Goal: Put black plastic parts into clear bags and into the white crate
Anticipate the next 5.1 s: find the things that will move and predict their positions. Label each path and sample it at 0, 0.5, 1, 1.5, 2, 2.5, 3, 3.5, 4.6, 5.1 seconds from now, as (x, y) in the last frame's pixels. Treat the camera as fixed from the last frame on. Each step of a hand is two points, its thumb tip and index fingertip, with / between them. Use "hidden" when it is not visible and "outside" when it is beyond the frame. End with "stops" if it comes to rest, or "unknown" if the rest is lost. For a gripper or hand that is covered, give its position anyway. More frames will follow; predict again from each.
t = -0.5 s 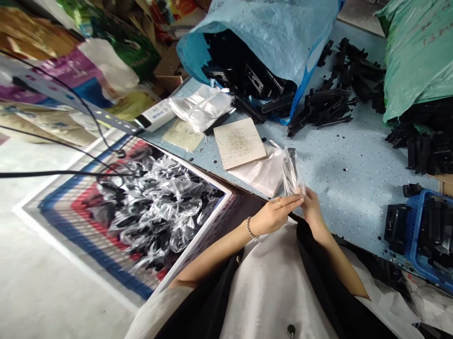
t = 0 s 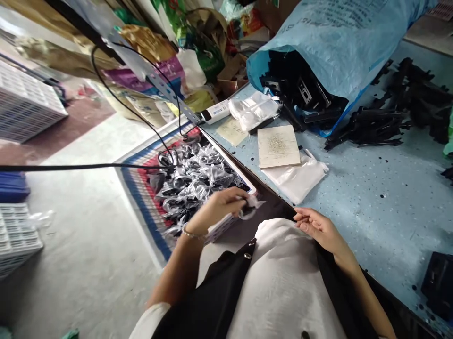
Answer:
stack of clear bags: (299, 177) (299, 177) (297, 178) (294, 180) (308, 190) (312, 183) (328, 180) stops
pair of black plastic parts: (244, 203) (209, 155) hidden hidden hidden hidden hidden hidden hidden hidden
clear plastic bag: (248, 204) (211, 155) hidden hidden hidden hidden hidden hidden hidden hidden
black plastic part: hidden hidden hidden hidden hidden hidden hidden (410, 162) (398, 200) (388, 204)
black plastic part: hidden hidden hidden hidden hidden hidden hidden (404, 152) (413, 175) (413, 175)
left hand: (243, 202)/(248, 200) (214, 160)/(214, 154) (276, 169)/(283, 155) (277, 162)/(281, 148) (275, 168)/(279, 155) (274, 169)/(277, 157) (314, 166)/(321, 154) (390, 161)/(378, 149) (395, 204)/(379, 184) (396, 200)/(382, 194)
right hand: (300, 225)/(294, 211) (306, 213)/(301, 208) (290, 187)/(292, 173) (302, 175)/(312, 167) (312, 191)/(319, 186) (312, 179)/(318, 172) (388, 132)/(389, 127) (403, 166)/(396, 167) (399, 193)/(384, 204) (393, 195)/(391, 210)

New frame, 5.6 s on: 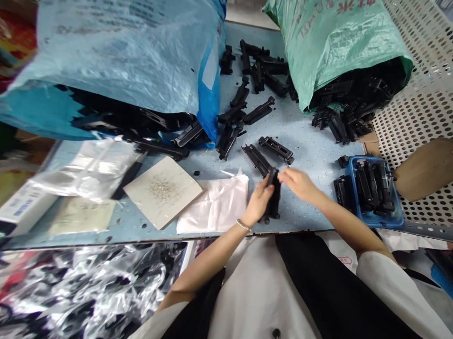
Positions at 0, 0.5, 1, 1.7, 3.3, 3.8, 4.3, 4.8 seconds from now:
black plastic part: (272, 192) (287, 207) (287, 207) (287, 207) hidden hidden hidden hidden
black plastic part: (277, 150) (273, 171) (263, 178) (274, 201) hidden hidden hidden hidden
black plastic part: (257, 160) (257, 160) (257, 160) (257, 156) (256, 184) (270, 184) (268, 193) (274, 180)
right hand: (276, 175)/(277, 180) (282, 169)/(278, 177) (273, 180)/(277, 185) (262, 159)/(262, 163) (263, 213)/(266, 213) (268, 209)/(275, 207) (336, 153)/(332, 151) (291, 161)/(290, 154)

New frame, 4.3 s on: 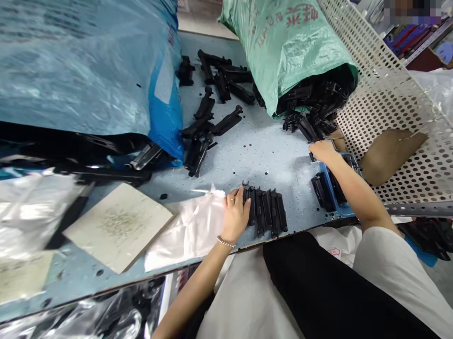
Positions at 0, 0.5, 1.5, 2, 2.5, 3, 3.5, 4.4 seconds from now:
black plastic part: (248, 204) (247, 192) (220, 197) (236, 206) hidden hidden hidden hidden
black plastic part: (199, 155) (199, 155) (199, 155) (194, 142) (245, 184) (238, 192) (224, 190) (230, 194)
left hand: (248, 199)/(244, 187) (257, 185)/(257, 186) (232, 189)/(220, 181) (217, 162)/(212, 159) (238, 172)/(253, 177) (242, 180)/(244, 188) unknown
right hand: (308, 153)/(305, 152) (261, 170)/(261, 163) (270, 203)/(275, 198) (279, 184)/(281, 178) (258, 167)/(254, 158) (246, 166)/(252, 175) (236, 203)/(245, 215) (242, 209)/(246, 224)

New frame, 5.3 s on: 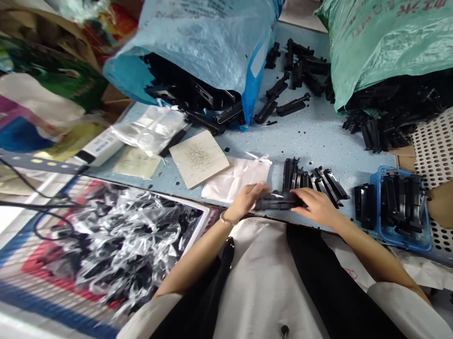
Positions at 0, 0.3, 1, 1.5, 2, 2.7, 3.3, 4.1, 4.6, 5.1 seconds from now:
black plastic part: (277, 201) (285, 173) (256, 198) (239, 186) (75, 238) hidden hidden hidden hidden hidden
clear plastic bag: hidden hidden (238, 178) (242, 182) (73, 240) hidden hidden hidden hidden hidden
pair of black plastic parts: (290, 174) (290, 174) (290, 174) (290, 174) (290, 178) (269, 157) (265, 186) (264, 196) (239, 191) hidden
clear plastic bag: hidden hidden hidden hidden hidden hidden (243, 178) (237, 178) (237, 186) hidden
left hand: (271, 185)/(272, 195) (254, 185)/(250, 188) (235, 185)/(243, 169) (248, 223)/(257, 207) (149, 208)/(153, 210) (248, 179)/(248, 182) (240, 181)/(246, 172) (235, 188)/(239, 166) (242, 223)/(251, 206) unknown
right hand: (292, 206)/(288, 192) (289, 190)/(284, 188) (274, 199)/(265, 210) (247, 229)/(246, 212) (291, 166)/(280, 169) (270, 175)/(270, 179) (269, 196)/(263, 201) (270, 206)/(264, 212) (257, 207)/(255, 205) (301, 198)/(307, 192)

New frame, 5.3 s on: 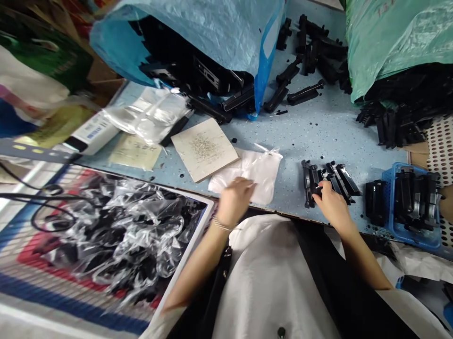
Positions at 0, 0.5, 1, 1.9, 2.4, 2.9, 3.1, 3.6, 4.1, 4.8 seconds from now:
pair of black plastic parts: (311, 183) (285, 161) (279, 193) (109, 227) hidden hidden hidden hidden hidden hidden
clear plastic bag: hidden (258, 180) (258, 177) (110, 224) hidden hidden hidden hidden hidden hidden
pair of black plastic parts: (333, 181) (333, 181) (333, 181) (332, 190) (305, 182) (281, 156) (287, 185) (271, 178) (102, 224) hidden
clear plastic bag: hidden hidden hidden hidden hidden (254, 174) (255, 168) (265, 172) (96, 221) hidden
pair of black plastic parts: (346, 180) (346, 180) (346, 180) (346, 180) (346, 180) (346, 180) (346, 180) (346, 180) (344, 182) (304, 166)
left hand: (247, 185)/(248, 185) (256, 178)/(258, 178) (256, 187)/(267, 171) (131, 218)/(122, 223) (268, 174)/(268, 176) (252, 174)/(261, 173) (247, 174)/(258, 161) (274, 203)/(290, 187) (126, 218)/(118, 223) (262, 173)/(263, 176)
right hand: (315, 196)/(318, 187) (285, 175)/(282, 174) (281, 198)/(277, 202) (338, 197)/(342, 197) (309, 190)/(307, 191) (280, 166)/(279, 171) (286, 190)/(284, 196) (273, 188)/(275, 192) (351, 183)/(352, 176) (299, 181)/(297, 183)

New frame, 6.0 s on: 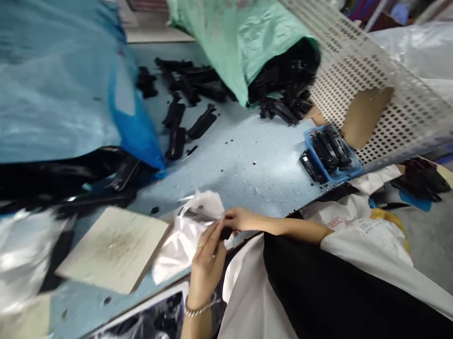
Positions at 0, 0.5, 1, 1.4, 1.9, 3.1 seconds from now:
black plastic part: (202, 122) (202, 122) (202, 122) (200, 124) (224, 135) (225, 181)
right hand: (216, 226)/(222, 225) (232, 224)/(230, 224) (219, 163)/(210, 162) (213, 123)/(209, 124) (223, 134)/(225, 125) (243, 205)/(251, 202)

